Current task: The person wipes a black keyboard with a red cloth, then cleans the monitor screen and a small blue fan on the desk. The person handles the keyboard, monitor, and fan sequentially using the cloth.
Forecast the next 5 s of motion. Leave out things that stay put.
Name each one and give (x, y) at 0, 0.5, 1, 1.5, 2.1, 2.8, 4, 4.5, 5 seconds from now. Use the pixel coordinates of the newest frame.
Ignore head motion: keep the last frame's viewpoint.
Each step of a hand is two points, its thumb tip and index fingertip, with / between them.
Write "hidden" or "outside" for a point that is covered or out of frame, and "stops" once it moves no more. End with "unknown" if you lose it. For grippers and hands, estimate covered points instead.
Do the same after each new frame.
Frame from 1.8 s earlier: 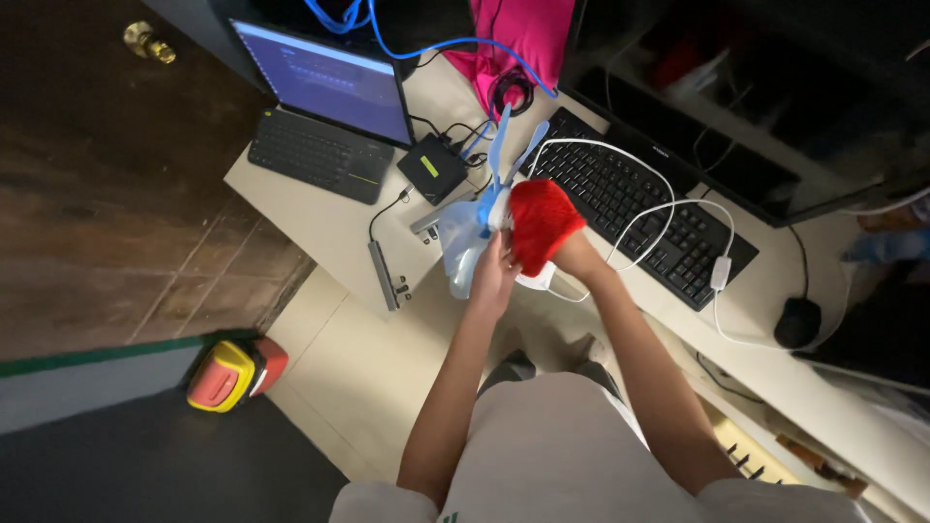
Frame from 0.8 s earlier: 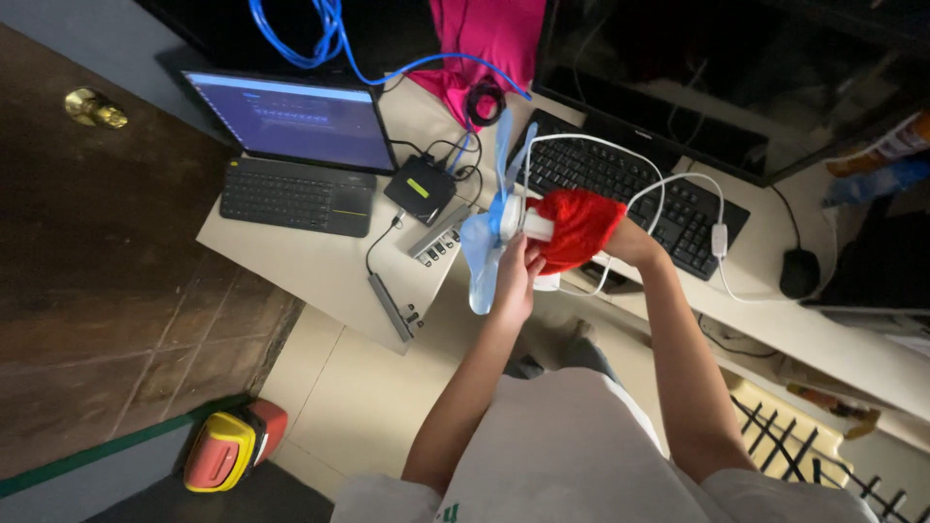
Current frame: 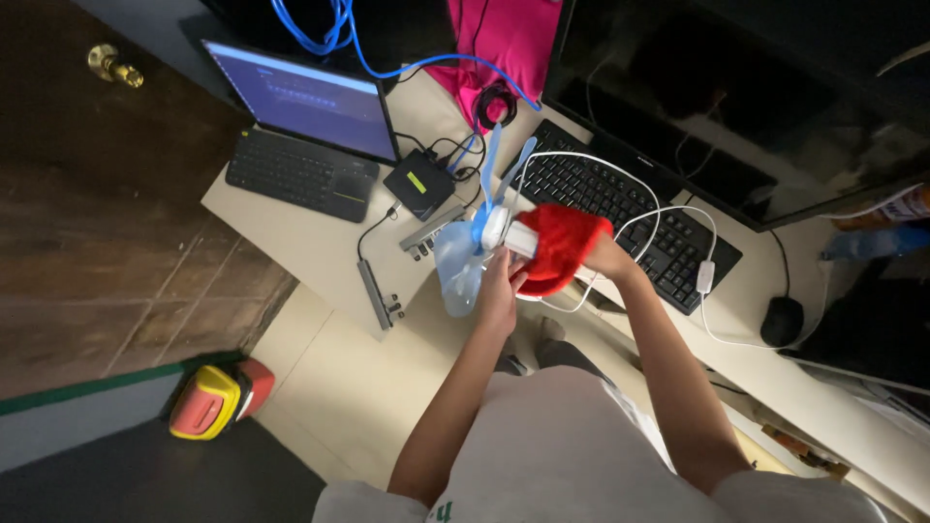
red cloth: (561, 244) (563, 252) (567, 254) (543, 244) (538, 242) (548, 257) (583, 303) (572, 327) (562, 253)
left hand: (499, 250)/(507, 244) (490, 256)/(500, 247) (491, 256)/(506, 248) (497, 254)/(511, 248) (485, 247)/(508, 238) (502, 254)/(513, 246) (519, 278)/(523, 265) (554, 278)/(560, 271) (543, 282)/(527, 255)
right hand: (561, 248)/(556, 227) (567, 256)/(559, 239) (567, 252)/(559, 241) (541, 259)/(530, 239) (536, 260)/(526, 236) (532, 259)/(542, 239) (608, 308)/(604, 288) (565, 342)/(568, 326) (551, 271)/(547, 248)

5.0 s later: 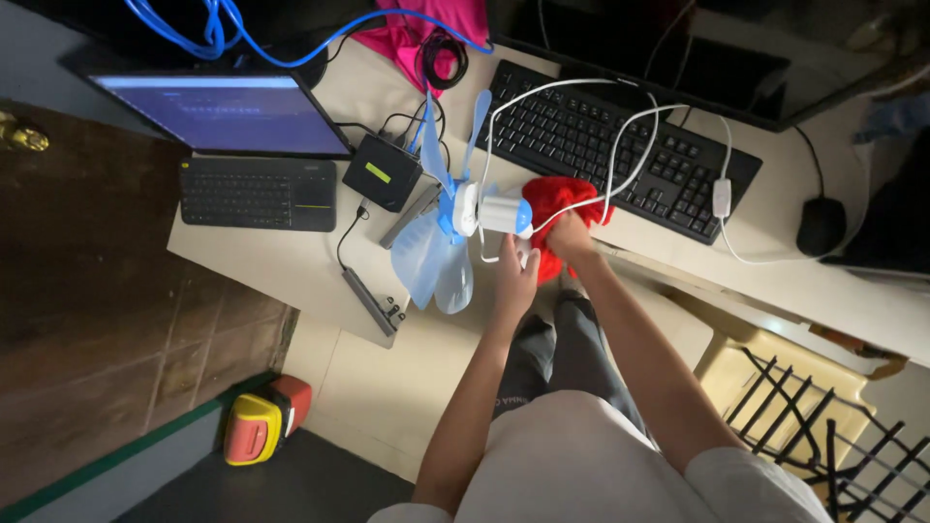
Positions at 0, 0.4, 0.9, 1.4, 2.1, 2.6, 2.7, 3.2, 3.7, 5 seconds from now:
red cloth: (555, 206) (547, 210) (526, 196) (551, 230) (516, 297) (530, 261) (531, 262) (521, 291) (532, 298) (493, 243)
small blue and white fan: (471, 211) (464, 208) (462, 212) (463, 208) (468, 200) (468, 205) (469, 203) (460, 200) (460, 200) (430, 206)
left hand: (538, 250)/(514, 224) (522, 234)/(515, 220) (520, 236)/(512, 224) (516, 233)/(510, 226) (513, 296)/(494, 271) (506, 240)/(492, 223) (504, 234)/(498, 216) (508, 278)/(505, 269) (518, 362)/(538, 339) (429, 239)/(431, 222)
right hand: (547, 228)/(537, 204) (557, 230)/(544, 214) (523, 211)/(521, 194) (535, 261)/(532, 247) (533, 299)/(522, 289) (552, 281)/(552, 260) (549, 284)/(551, 259) (531, 297)/(540, 283) (553, 303)/(535, 279) (455, 174)/(457, 152)

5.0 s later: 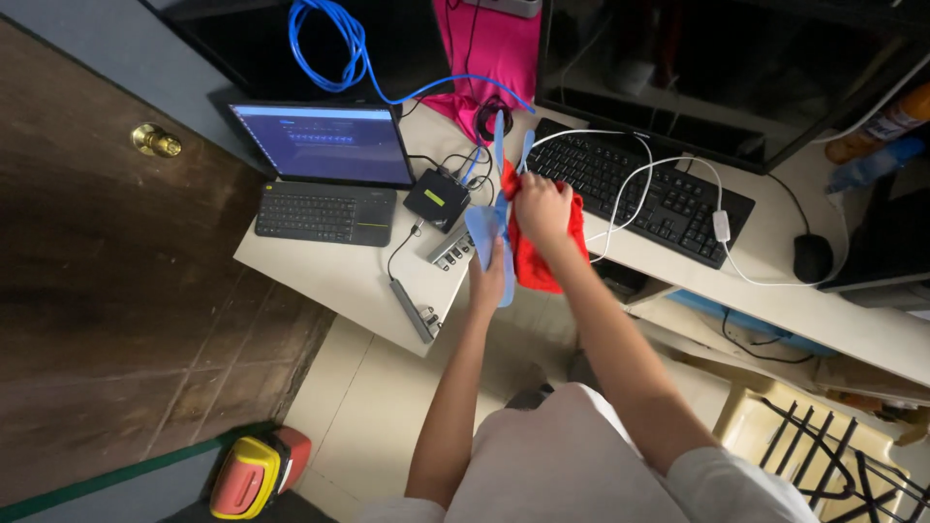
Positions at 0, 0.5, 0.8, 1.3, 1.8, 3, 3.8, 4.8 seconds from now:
red cloth: (549, 250) (562, 224) (555, 228) (529, 262) (530, 258) (555, 286) (498, 207) (490, 218)
small blue and white fan: (497, 221) (498, 217) (497, 205) (516, 208) (513, 208) (509, 208) (521, 217) (528, 215)
left hand: (499, 241)/(497, 232) (498, 233)/(499, 228) (499, 223)/(503, 223) (505, 213)/(505, 225) (501, 216)/(498, 210) (519, 239)/(517, 223) (469, 244)/(473, 246) (469, 244)/(473, 225)
right hand: (524, 192)/(526, 176) (516, 206)/(521, 191) (524, 242)/(521, 223) (538, 250)/(542, 242) (542, 257)/(542, 246) (596, 271)/(575, 269) (475, 221)/(477, 212) (484, 234)/(475, 209)

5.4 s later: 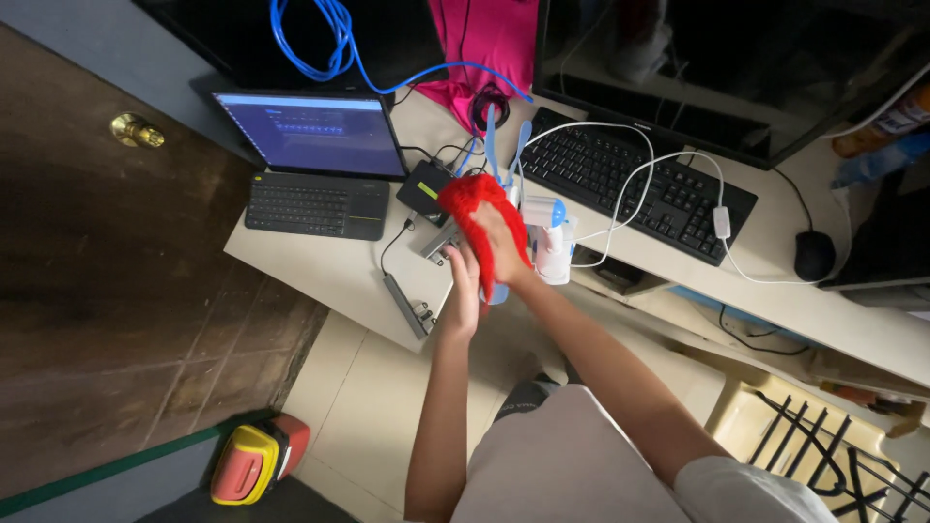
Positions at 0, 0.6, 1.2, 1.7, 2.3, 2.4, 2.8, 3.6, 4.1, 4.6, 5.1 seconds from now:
red cloth: (482, 211) (495, 253) (562, 206) (514, 200) (504, 200) (505, 199) (505, 198) (501, 199) (514, 185) (603, 178) (637, 169)
small blue and white fan: (523, 212) (519, 215) (517, 216) (497, 213) (481, 222) (476, 225) (480, 218) (543, 202) (555, 205) (544, 197) (542, 194)
left hand: (444, 251)/(467, 228) (421, 244)/(455, 220) (522, 139)/(486, 118) (486, 202)/(486, 197) (475, 231)/(466, 209) (468, 225)/(461, 213) (470, 218)/(470, 200) (479, 212)/(494, 202) (471, 190)/(505, 172) (525, 156)/(491, 124) (540, 102)/(532, 105)
right hand: (468, 231)/(461, 208) (483, 275)/(485, 248) (588, 186)/(581, 165) (505, 208)/(495, 207) (470, 192)/(472, 192) (474, 191)/(476, 189) (503, 200)/(501, 191) (488, 232)/(473, 215) (506, 185)/(500, 167) (651, 176)/(608, 146) (689, 146)/(653, 130)

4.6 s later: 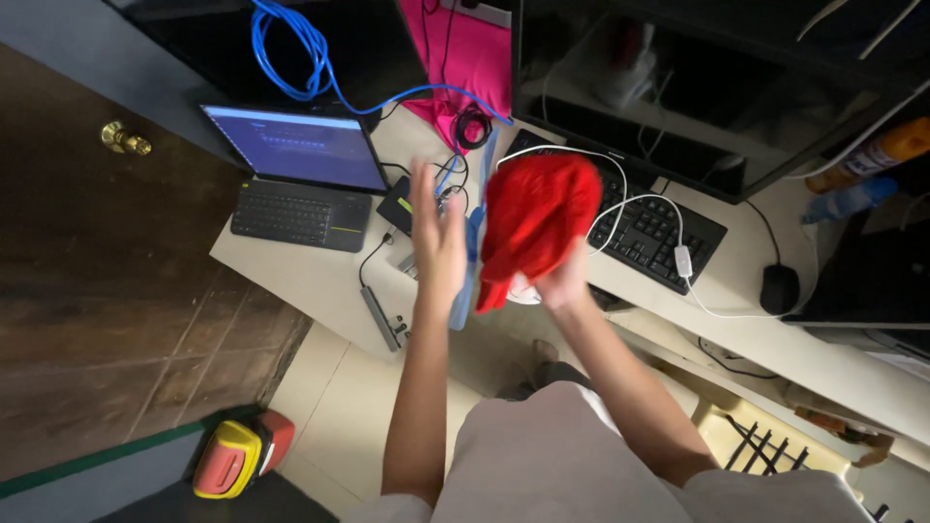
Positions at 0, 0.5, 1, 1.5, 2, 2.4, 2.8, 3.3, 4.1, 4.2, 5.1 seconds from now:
red cloth: (535, 221) (577, 210) (497, 214) (483, 219) (484, 217) (479, 198) (488, 204) (499, 206) (619, 190) (630, 190) (629, 193)
small blue and white fan: (475, 237) (488, 226) (466, 233) (514, 240) (519, 235) (517, 237) (520, 238) (526, 235) (502, 235) stops
white power cord with switch: (623, 202) (623, 202) (623, 202) (623, 202) (623, 202) (623, 202) (623, 202) (623, 202) (623, 202) (623, 202) (686, 191)
left hand: (455, 197)/(428, 162) (488, 137)/(481, 139) (423, 208)/(451, 215) (417, 200)/(445, 182) (414, 194)/(445, 173) (424, 191)/(430, 168) (425, 182)/(441, 165) (434, 171)/(441, 153) (520, 159)/(485, 138) (518, 161)/(490, 153) (508, 158)/(498, 141)
right hand: (577, 224)/(543, 189) (625, 192)/(594, 173) (485, 218)/(474, 193) (461, 196)/(445, 186) (460, 175)/(446, 179) (456, 176)/(434, 174) (447, 218)/(455, 173) (469, 202)/(469, 178) (687, 158)/(669, 137) (688, 161)/(672, 138) (678, 166)/(655, 145)

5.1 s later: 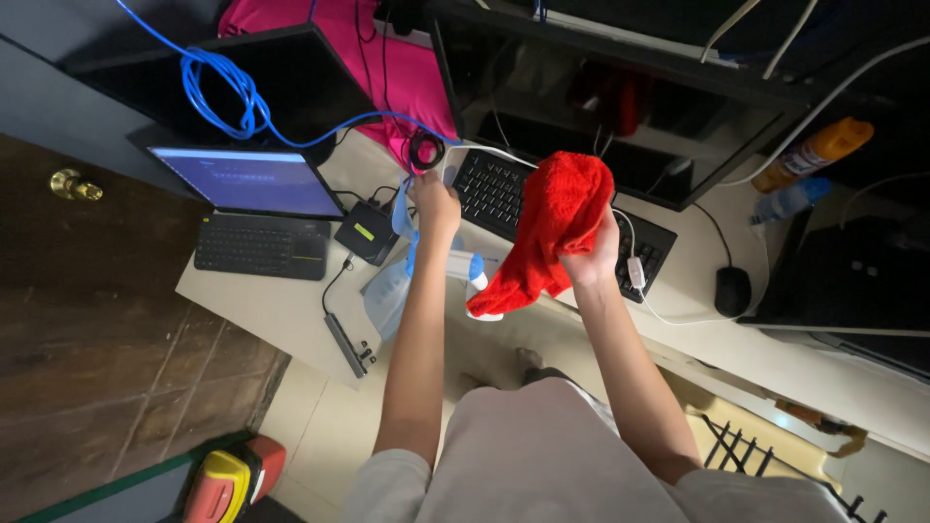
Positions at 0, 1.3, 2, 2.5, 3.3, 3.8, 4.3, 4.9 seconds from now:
red cloth: (555, 222) (509, 234) (458, 249) (449, 252) (444, 256) (482, 224) (514, 238) (517, 242)
small blue and white fan: (450, 261) (447, 266) (403, 279) (405, 290) (444, 277) (431, 277) (437, 264) (442, 263)
white power cord with switch: (618, 215) (545, 244) (545, 244) (545, 244) (545, 244) (545, 244) (545, 244) (590, 238)
left hand: (447, 187)/(436, 170) (429, 160)/(415, 174) (335, 221)/(378, 189) (339, 225)/(368, 192) (338, 213)/(361, 182) (400, 194)/(406, 178) (439, 188)/(401, 180) (426, 160)/(404, 168)
right hand: (600, 194)/(576, 175) (535, 207)/(509, 197) (424, 226)/(402, 248) (405, 198)/(370, 206) (401, 262)/(408, 249) (512, 189)/(495, 178) (543, 202)/(522, 191) (548, 206)/(522, 199)

